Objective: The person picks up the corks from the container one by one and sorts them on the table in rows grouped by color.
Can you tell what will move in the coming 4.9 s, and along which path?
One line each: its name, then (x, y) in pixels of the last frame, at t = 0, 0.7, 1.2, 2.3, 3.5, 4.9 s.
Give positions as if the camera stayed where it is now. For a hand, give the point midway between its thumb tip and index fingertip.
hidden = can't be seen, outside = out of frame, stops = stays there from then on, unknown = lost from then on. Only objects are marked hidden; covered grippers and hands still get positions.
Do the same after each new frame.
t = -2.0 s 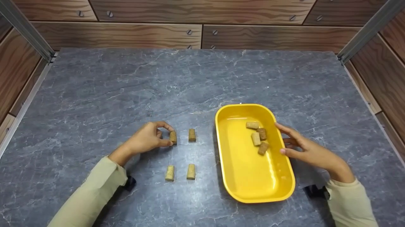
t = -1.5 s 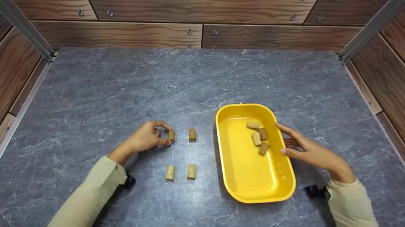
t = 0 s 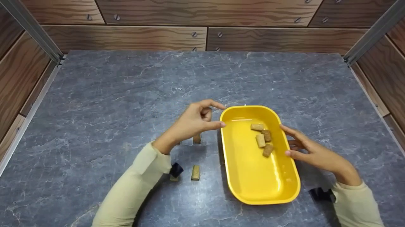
dark brown cork: (268, 151) (268, 151) (268, 151) (268, 151) (265, 155) (267, 165)
left hand: (231, 120) (261, 130) (272, 134) (275, 150) (267, 158) (268, 163)

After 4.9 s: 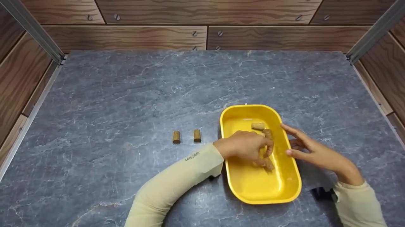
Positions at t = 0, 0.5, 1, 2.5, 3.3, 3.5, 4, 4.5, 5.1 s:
dark brown cork: (268, 165) (268, 155) (248, 138) (159, 128) (158, 136) stops
left hand: (269, 162) (267, 154) (247, 140) (163, 133) (162, 140) (162, 140) (165, 137) (168, 139) (169, 142)

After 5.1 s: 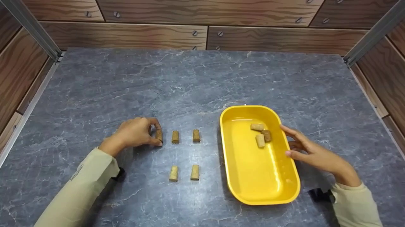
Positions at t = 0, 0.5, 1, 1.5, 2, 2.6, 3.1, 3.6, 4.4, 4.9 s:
left hand: (168, 142) (168, 139) (174, 120) (193, 110) (221, 116) (246, 122) (261, 129) (270, 134) (269, 142) (267, 144)

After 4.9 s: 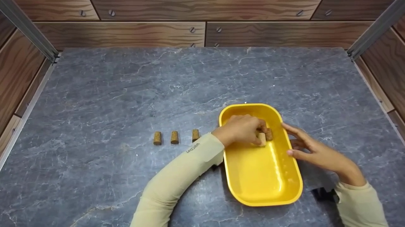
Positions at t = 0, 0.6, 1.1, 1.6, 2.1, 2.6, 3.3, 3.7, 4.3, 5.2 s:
light tan cork: (261, 139) (261, 143) (269, 141) (254, 135) (215, 131) (179, 136) (147, 161) (144, 164) (146, 167) (152, 169)
left hand: (268, 142) (263, 144) (269, 143) (254, 138) (218, 136) (184, 142) (155, 165) (150, 170) (153, 167) (161, 172)

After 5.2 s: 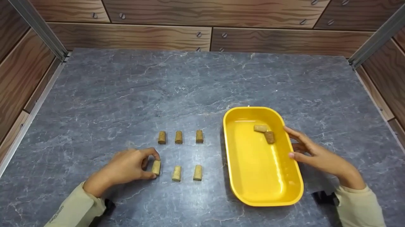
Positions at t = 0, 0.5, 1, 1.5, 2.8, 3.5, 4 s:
left hand: (165, 171) (167, 167) (184, 146) (225, 137) (274, 136) (277, 142) (274, 142)

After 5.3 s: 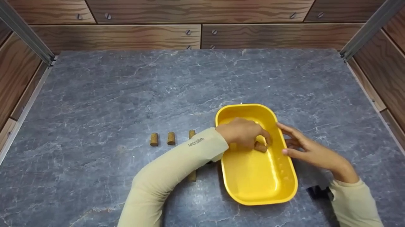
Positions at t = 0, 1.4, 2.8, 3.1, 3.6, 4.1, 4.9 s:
dark brown cork: (261, 148) (218, 132) (130, 131) (131, 138) (136, 141) stops
left hand: (272, 150) (226, 137) (140, 135) (143, 140) (147, 145) (146, 145) (164, 122)

